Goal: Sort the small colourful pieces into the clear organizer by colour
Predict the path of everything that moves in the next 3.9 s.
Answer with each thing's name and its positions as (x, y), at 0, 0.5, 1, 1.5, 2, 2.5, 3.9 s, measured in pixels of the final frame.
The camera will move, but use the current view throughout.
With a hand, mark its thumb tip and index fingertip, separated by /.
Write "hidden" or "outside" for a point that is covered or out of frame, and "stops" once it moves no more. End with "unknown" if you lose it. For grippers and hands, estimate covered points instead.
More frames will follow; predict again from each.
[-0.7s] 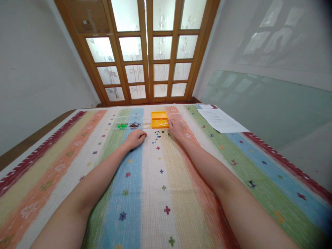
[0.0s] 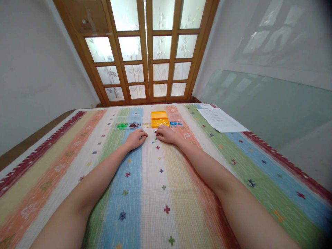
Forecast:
small green piece: (153, 142) (153, 142) (153, 142) (151, 140) (150, 137) (121, 124) hidden
left hand: (146, 137)/(148, 138) (145, 137)/(148, 138) (146, 138)/(148, 138) (154, 144)/(157, 144) (150, 139)/(151, 139) (121, 124)/(121, 124) (131, 128)/(133, 128)
right hand: (158, 137)/(157, 137) (170, 124)/(168, 124) (172, 122)/(170, 122) (165, 126)/(163, 126) (164, 127)/(162, 128) (163, 128)/(161, 129) (153, 138)/(154, 138)

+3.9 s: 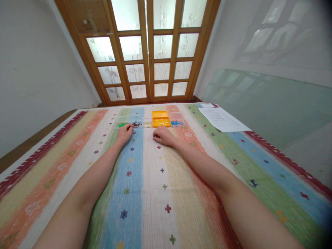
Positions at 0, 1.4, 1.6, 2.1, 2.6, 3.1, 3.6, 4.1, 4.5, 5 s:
small dark red piece: hidden hidden hidden hidden (158, 135) (138, 122) hidden hidden hidden hidden
left hand: (132, 128)/(134, 128) (160, 144)/(164, 139) (159, 143)/(164, 141) (160, 143)/(164, 142) (157, 139)/(162, 137) (137, 126)/(140, 123) (137, 127)/(139, 124) (138, 128)/(140, 124) stops
right hand: (154, 138)/(155, 138) (168, 124)/(166, 124) (168, 124)/(165, 124) (167, 125)/(165, 125) (167, 125)/(164, 125) (167, 125)/(164, 126) (166, 125)/(164, 126) (159, 138)/(160, 138) (157, 137)/(158, 137) (158, 135)/(158, 135)

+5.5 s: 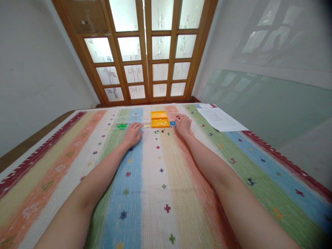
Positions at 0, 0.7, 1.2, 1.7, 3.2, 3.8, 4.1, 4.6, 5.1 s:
left hand: (142, 132)/(144, 126) (146, 137)/(150, 133) (140, 132)/(144, 132) (149, 140)/(151, 137) (151, 140)/(154, 140) (148, 138)/(149, 139) (147, 138)/(149, 138) (145, 137)/(147, 136) (143, 137)/(146, 136)
right hand: (177, 119)/(175, 118) (159, 128)/(158, 131) (146, 129)/(144, 133) (154, 137)/(153, 137) (155, 138)/(155, 138) (155, 138)/(153, 138) (154, 139)/(152, 139) (154, 141)/(150, 141) (153, 141)/(151, 142)

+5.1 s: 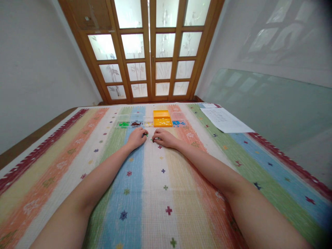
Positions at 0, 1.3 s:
right hand: (155, 141)/(152, 141) (169, 123)/(167, 120)

